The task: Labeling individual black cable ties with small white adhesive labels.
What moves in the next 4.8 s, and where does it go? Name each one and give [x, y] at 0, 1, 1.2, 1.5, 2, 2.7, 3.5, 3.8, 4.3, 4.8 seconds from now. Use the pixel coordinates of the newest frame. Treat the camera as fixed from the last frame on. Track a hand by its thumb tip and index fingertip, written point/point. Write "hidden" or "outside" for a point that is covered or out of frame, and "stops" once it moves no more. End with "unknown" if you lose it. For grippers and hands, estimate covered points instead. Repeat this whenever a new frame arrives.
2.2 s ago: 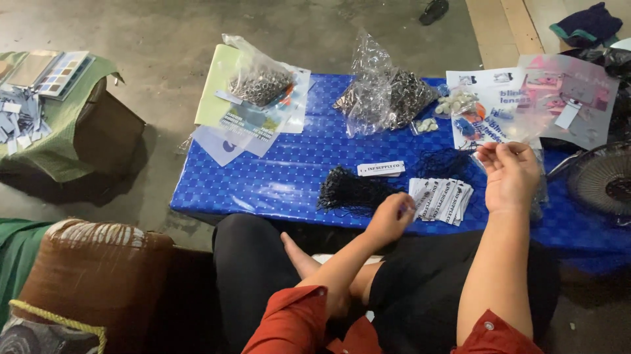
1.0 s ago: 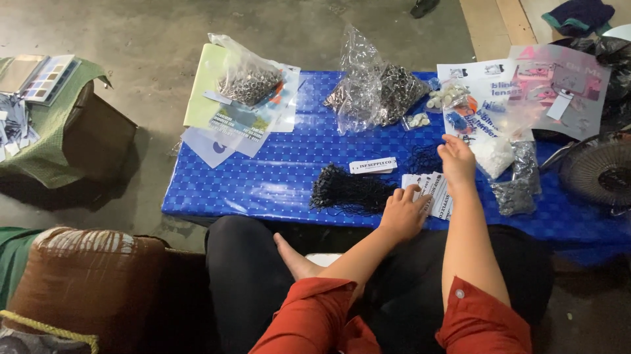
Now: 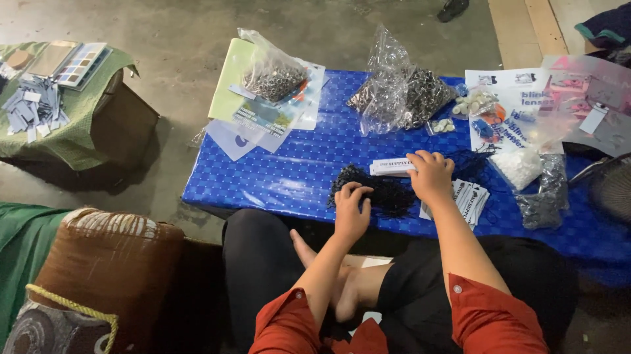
white printed tag: [394, 164] [322, 180] hidden hidden hidden [354, 197] [358, 188] stops
black string tie: hidden hidden hidden hidden [371, 189] [408, 173] [372, 177] stops
left hand: [366, 201]/[370, 192] [332, 179]/[325, 164] [347, 180]/[346, 162] [349, 182]/[352, 163] [364, 184]/[367, 161] [366, 206]/[368, 187] [361, 187]/[367, 176] [364, 186]/[364, 176] [365, 188]/[363, 173] [365, 189]/[362, 170]
right hand: [411, 170]/[408, 157] [381, 194]/[382, 194] [381, 196]/[380, 195] [381, 195]/[380, 195] [366, 192]/[361, 179] [418, 154]/[418, 157] [368, 176]/[367, 175] [366, 176]/[363, 178] [364, 183]/[363, 173] [361, 180]/[361, 177]

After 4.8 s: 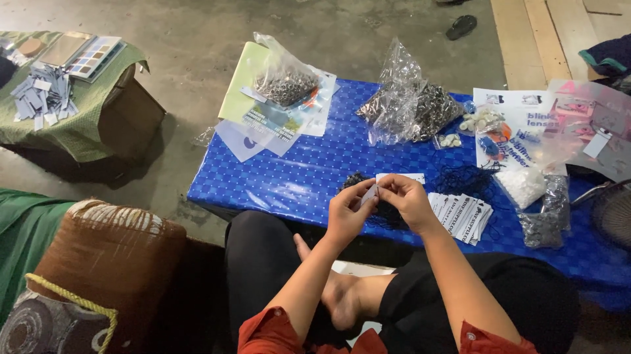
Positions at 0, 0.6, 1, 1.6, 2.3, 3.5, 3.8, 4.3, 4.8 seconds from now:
white printed tag: [369, 195] [368, 196] [374, 196] [368, 202] [372, 196] [368, 198] [371, 199] [379, 206] [461, 218]
black string tie: [380, 189] [377, 187] [386, 185] [383, 192] [391, 186] [379, 191] [383, 190] [418, 185] [511, 186]
left hand: [376, 200]/[374, 181] [376, 198]/[375, 179] [378, 199]/[376, 180] [379, 201]/[380, 182] [374, 199]/[375, 181] [374, 199]/[375, 181] [376, 201]/[378, 185] [380, 208]/[376, 195] [468, 224]/[473, 218]
right hand: [372, 190]/[372, 187] [376, 186]/[377, 187] [384, 186]/[390, 187] [380, 197]/[385, 195] [394, 183]/[398, 181] [376, 193]/[377, 192] [383, 195]/[393, 190] [457, 160]/[465, 162] [545, 164]/[551, 164]

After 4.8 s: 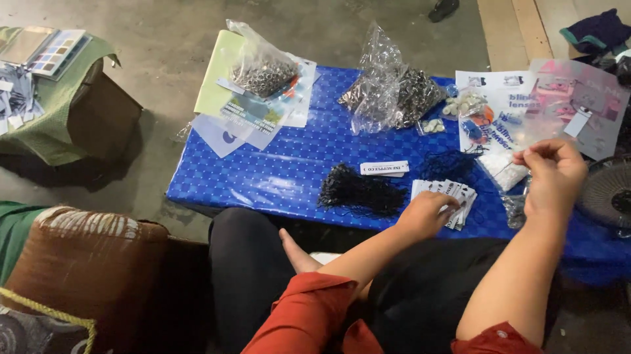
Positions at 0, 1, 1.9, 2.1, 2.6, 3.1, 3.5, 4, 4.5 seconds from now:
black string tie: [493, 173] [486, 159] hidden hidden hidden hidden hidden hidden hidden
white printed tag: [385, 167] [385, 167] [385, 167] [380, 170] [377, 167] [331, 184] [336, 187] [333, 189] [349, 191]
left hand: [452, 212]/[458, 207] [434, 229]/[442, 217] [380, 237]/[386, 225] [369, 224]/[376, 214] [342, 192]/[346, 184] [334, 193]/[329, 177] [340, 195]/[339, 188] [344, 189]/[344, 184] [360, 195]/[361, 194]
right hand: [526, 149]/[532, 150] [509, 143]/[514, 140] [403, 173]/[399, 163] [401, 174]/[397, 165] [393, 170]/[388, 159] [377, 179]/[374, 178] [369, 187]/[368, 182] [371, 188]/[369, 185] [366, 188]/[366, 180]

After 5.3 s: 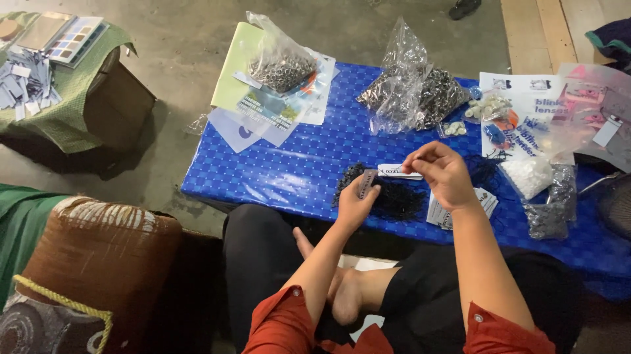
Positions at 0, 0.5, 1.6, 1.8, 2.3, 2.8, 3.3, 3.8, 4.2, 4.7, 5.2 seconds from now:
white printed tag: [366, 183] [379, 191] [366, 188] [369, 189] [369, 188] [371, 189] [373, 190] [376, 195] [378, 197] [400, 202] [455, 224]
black string tie: [402, 174] [413, 167] [436, 141] [416, 160] [381, 189] [381, 181] [381, 181] [383, 183] [401, 173] [448, 168] [521, 179]
left hand: [379, 186]/[370, 174] [390, 197]/[391, 198] [375, 188]/[378, 190] [379, 188]/[382, 191] [377, 188]/[375, 201] [376, 187]/[380, 198] [380, 193]/[383, 193] [379, 197]/[384, 203] [381, 199]/[385, 204] [402, 209]/[402, 204] [457, 228]/[465, 226]
right hand: [413, 163]/[416, 159] [423, 150]/[428, 147] [445, 140]/[439, 139] [419, 155]/[415, 150] [381, 192]/[382, 194] [384, 181]/[383, 187] [384, 182]/[384, 183] [385, 185]/[380, 183] [413, 159]/[412, 155] [485, 147]/[482, 144] [558, 155]/[560, 156]

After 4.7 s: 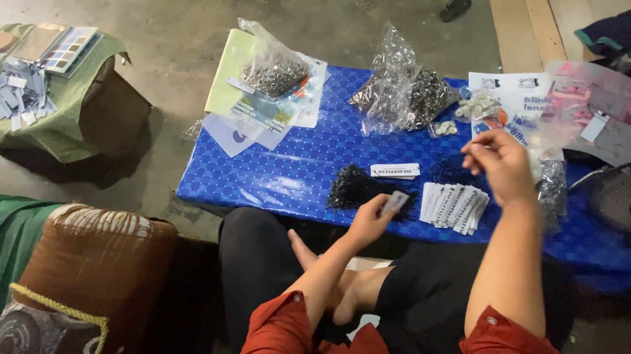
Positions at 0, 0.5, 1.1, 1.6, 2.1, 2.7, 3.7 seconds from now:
white printed tag: [393, 205] [448, 225] [465, 205] [465, 204] hidden hidden hidden
black string tie: [439, 169] [511, 178] [525, 170] [518, 168] [489, 161] hidden hidden
white printed tag: [395, 170] [395, 170] [395, 170] [395, 170] [395, 170] [395, 170] [354, 189]
left hand: [395, 211]/[396, 206] [450, 229]/[459, 226] [459, 235]/[473, 219] [456, 237]/[464, 222] [455, 239]/[465, 221] [387, 219]/[390, 210] [352, 194]/[352, 190]
right hand: [473, 148]/[470, 145] [546, 154]/[548, 155] [557, 152]/[562, 153] [549, 156]/[551, 150] [510, 152]/[509, 149] [419, 176]/[416, 161] [370, 184]/[360, 170]

